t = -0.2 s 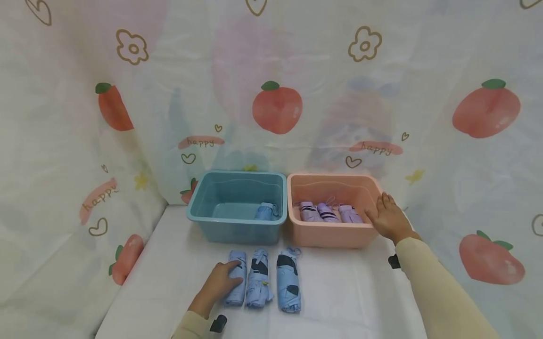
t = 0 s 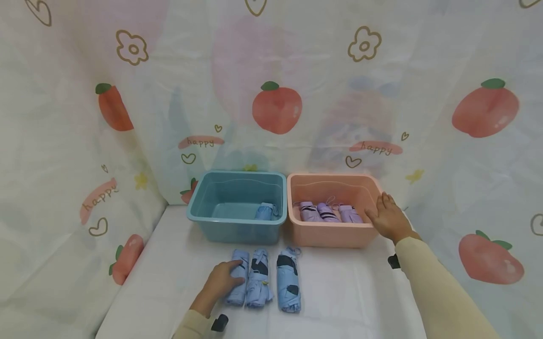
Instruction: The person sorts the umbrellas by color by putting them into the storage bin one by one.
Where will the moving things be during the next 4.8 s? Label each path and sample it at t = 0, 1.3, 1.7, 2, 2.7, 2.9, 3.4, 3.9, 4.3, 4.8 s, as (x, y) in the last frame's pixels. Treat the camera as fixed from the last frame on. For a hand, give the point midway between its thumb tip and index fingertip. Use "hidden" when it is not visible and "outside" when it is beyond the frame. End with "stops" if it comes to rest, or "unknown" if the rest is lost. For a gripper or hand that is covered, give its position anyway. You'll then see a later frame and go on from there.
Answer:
blue folded umbrella with thin dark stripes: (238, 278) (213, 244) (209, 209) (209, 194) (222, 193) (228, 198) (243, 211) stops
left hand: (253, 269) (230, 243) (226, 212) (226, 196) (241, 191) (243, 198) (255, 212) stops

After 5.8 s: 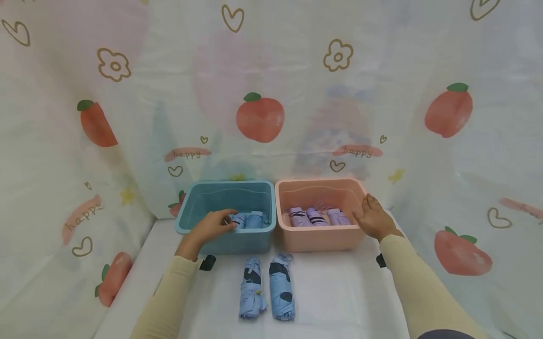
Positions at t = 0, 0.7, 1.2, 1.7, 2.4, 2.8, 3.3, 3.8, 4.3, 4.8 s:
blue folded umbrella with black patch and yellow tag: (251, 288) (251, 288) (254, 288) (260, 288) (245, 274) (231, 258) (214, 229) (205, 197) (210, 198) (213, 206)
left hand: (248, 218) (249, 271) (264, 278) (275, 278) (258, 272) (243, 260) (227, 233) (217, 202) (223, 197) (228, 204)

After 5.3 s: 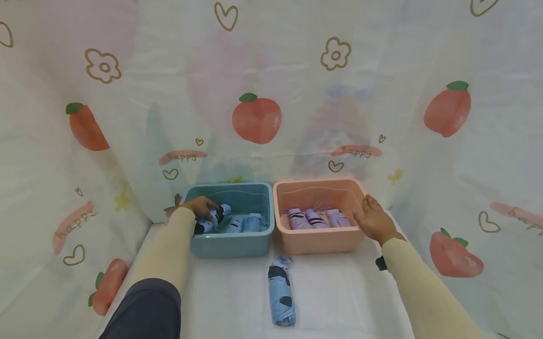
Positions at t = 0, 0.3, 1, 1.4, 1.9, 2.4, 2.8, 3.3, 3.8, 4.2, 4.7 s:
blue folded umbrella with black patch and yellow tag: (215, 218) (216, 222) (220, 224) stops
left hand: (227, 215) (228, 219) (233, 224) (236, 225) (237, 217) (244, 205) (243, 214) (254, 254) (276, 279) (293, 280) (301, 278)

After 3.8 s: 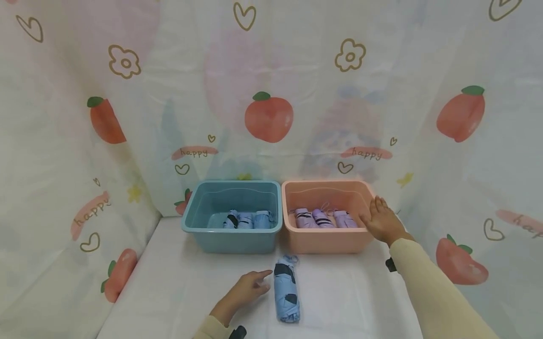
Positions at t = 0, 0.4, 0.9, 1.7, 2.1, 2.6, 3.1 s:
blue folded umbrella with large black patches: (286, 290) (289, 290) (292, 290) (279, 280) (254, 266) (231, 241) (215, 203)
left hand: (282, 277) (299, 279) (307, 277) (294, 276) (269, 267) (247, 246) (232, 207)

